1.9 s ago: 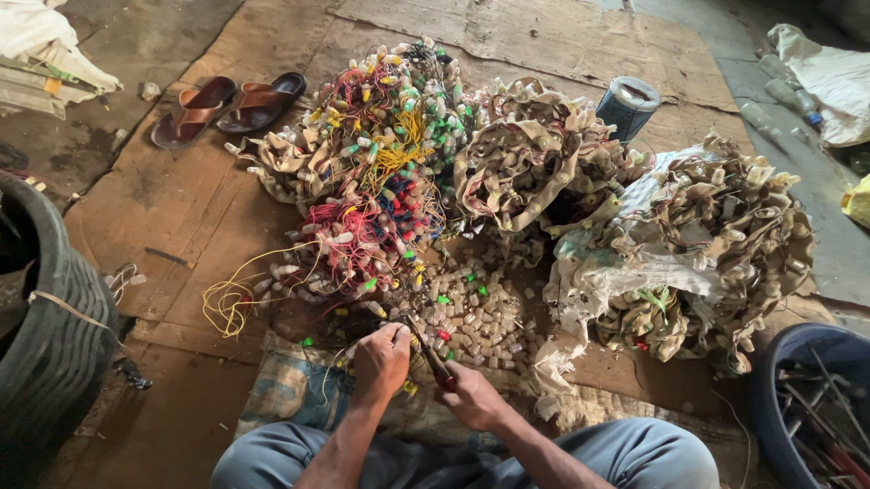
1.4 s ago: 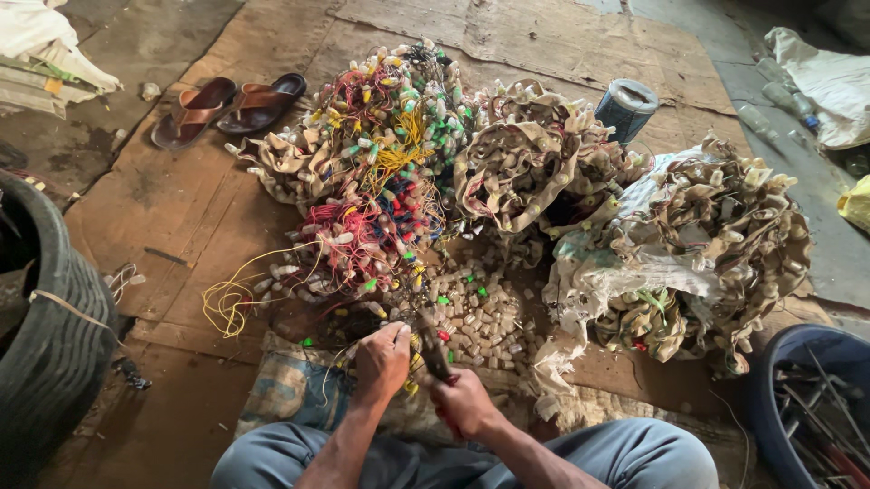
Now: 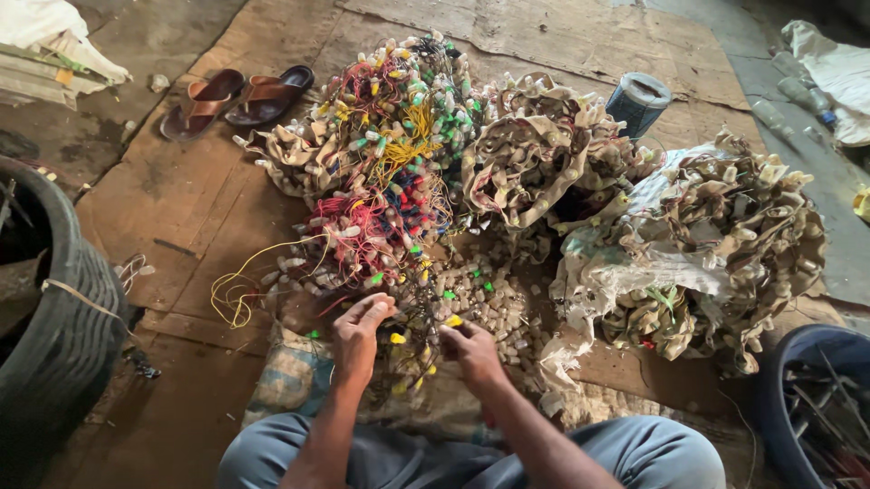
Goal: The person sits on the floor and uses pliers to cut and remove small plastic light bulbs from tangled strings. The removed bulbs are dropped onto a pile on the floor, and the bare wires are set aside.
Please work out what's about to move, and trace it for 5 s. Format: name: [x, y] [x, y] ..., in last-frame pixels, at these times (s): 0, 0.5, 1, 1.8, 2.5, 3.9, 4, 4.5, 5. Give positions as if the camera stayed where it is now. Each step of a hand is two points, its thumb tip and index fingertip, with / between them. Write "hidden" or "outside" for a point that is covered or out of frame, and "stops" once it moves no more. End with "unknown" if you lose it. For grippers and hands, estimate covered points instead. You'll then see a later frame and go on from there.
red-handled pliers: [507, 390] [507, 390] [507, 390] [507, 390] [507, 390] [507, 390] [507, 390] [482, 366] [454, 348]
dark light string with yellow bulbs: [419, 346] [413, 353] [408, 351] [428, 339] [430, 337] [432, 335] [425, 337] [423, 335] [418, 332]
left hand: [386, 305]/[393, 299] [413, 342]/[407, 320] [395, 334]/[392, 322] [426, 342]/[429, 329] [424, 339]/[425, 327] [426, 334]/[426, 323] [426, 331]/[424, 323] [423, 326]/[419, 324] [411, 318]/[407, 316]
right hand: [440, 329]/[438, 334] [435, 363]/[424, 354] [427, 333]/[424, 330] [447, 328]/[440, 332] [451, 330]/[444, 329] [455, 319]/[448, 328] [467, 328]/[463, 333] [496, 365]/[504, 370] [465, 380]/[461, 369]

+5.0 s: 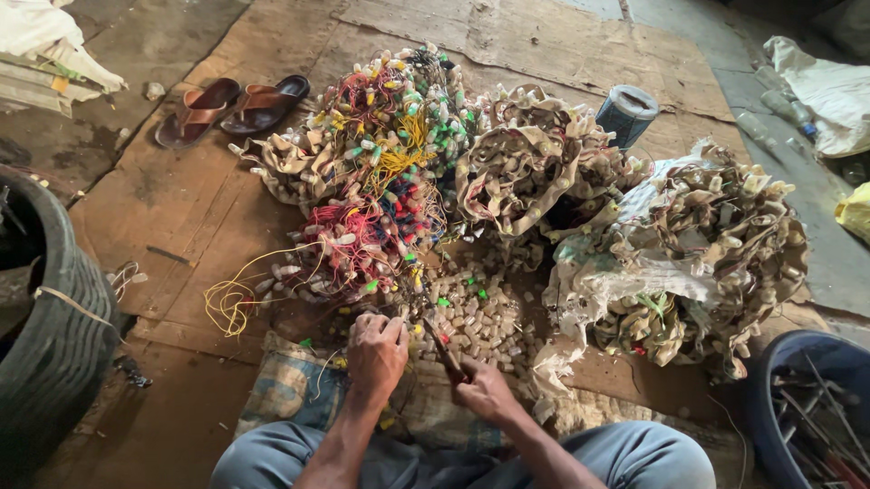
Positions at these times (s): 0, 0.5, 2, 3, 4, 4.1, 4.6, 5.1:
red-handled pliers: [447, 359] [436, 360] [462, 361] [464, 395] stops
dark light string with yellow bulbs: [412, 342] [411, 342] [405, 347] [420, 356] stops
left hand: [405, 327]/[400, 326] [407, 329]/[404, 326] [390, 322]/[387, 313] [406, 344]/[413, 326] [406, 349]/[412, 340] [406, 350]/[412, 340] [408, 349]/[410, 342] [404, 352]/[405, 343]
right hand: [458, 391]/[454, 379] [449, 388]/[448, 381] [460, 365]/[459, 358] [425, 338]/[418, 340] [430, 342]/[423, 336] [431, 341]/[425, 341] [441, 337]/[435, 329] [430, 338]/[426, 336]

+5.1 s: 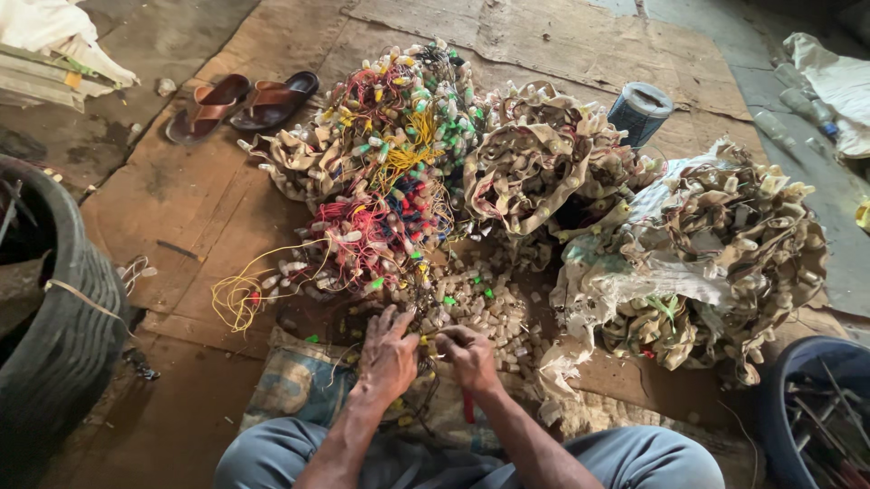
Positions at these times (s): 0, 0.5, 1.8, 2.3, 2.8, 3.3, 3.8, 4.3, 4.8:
red-handled pliers: [468, 402] [468, 402] [478, 333] [451, 361] [450, 360] [488, 346] [499, 371] hidden hidden
dark light string with yellow bulbs: [426, 356] [430, 352] [423, 357] [424, 354] [424, 354] [421, 351] [418, 350] [435, 341] [429, 335]
left hand: [413, 350]/[415, 342] [421, 347]/[425, 334] [419, 330]/[413, 325] [418, 331]/[413, 326] [418, 333]/[414, 328] [416, 336]/[411, 330] [400, 343]/[398, 326] [424, 351]/[428, 327] [428, 346]/[432, 329]
right hand: [440, 337]/[436, 335] [446, 332]/[442, 332] [478, 359]/[481, 379] [457, 392]/[471, 391] [456, 382]/[460, 378] [476, 355]/[490, 338] [435, 329]/[433, 322] [448, 341]/[442, 326] [442, 343]/[436, 332]

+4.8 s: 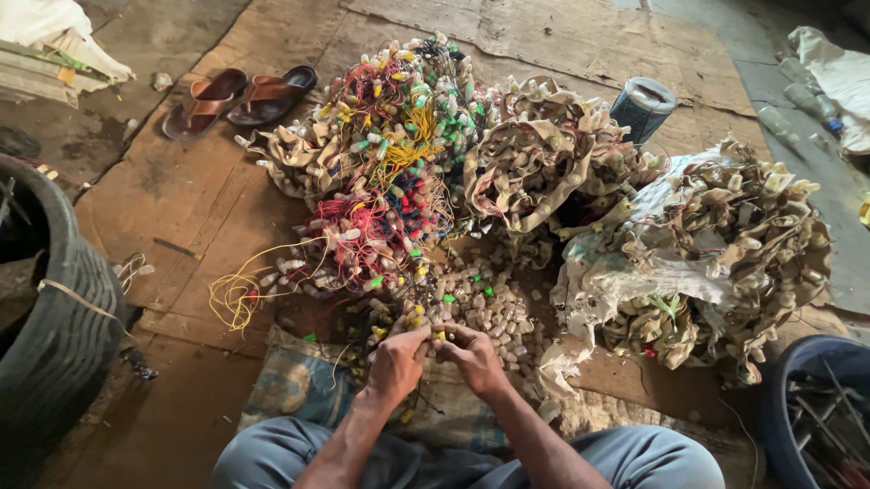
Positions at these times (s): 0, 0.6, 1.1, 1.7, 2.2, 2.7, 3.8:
red-handled pliers: hidden hidden hidden [481, 332] [455, 374] [447, 372] [439, 358]
dark light string with yellow bulbs: [426, 334] [422, 332] [415, 336] [408, 349] stops
left hand: [424, 346]/[428, 328] [425, 353]/[431, 328] [421, 333]/[419, 327] [402, 312]/[405, 308] [403, 316]/[401, 311] [404, 318]/[402, 314] [407, 322]/[406, 314]
right hand: [438, 342]/[432, 331] [444, 337]/[440, 326] [463, 351]/[469, 339] [477, 367]/[477, 362] [455, 399]/[466, 400] [444, 399]/[453, 396] [443, 395]/[453, 384]

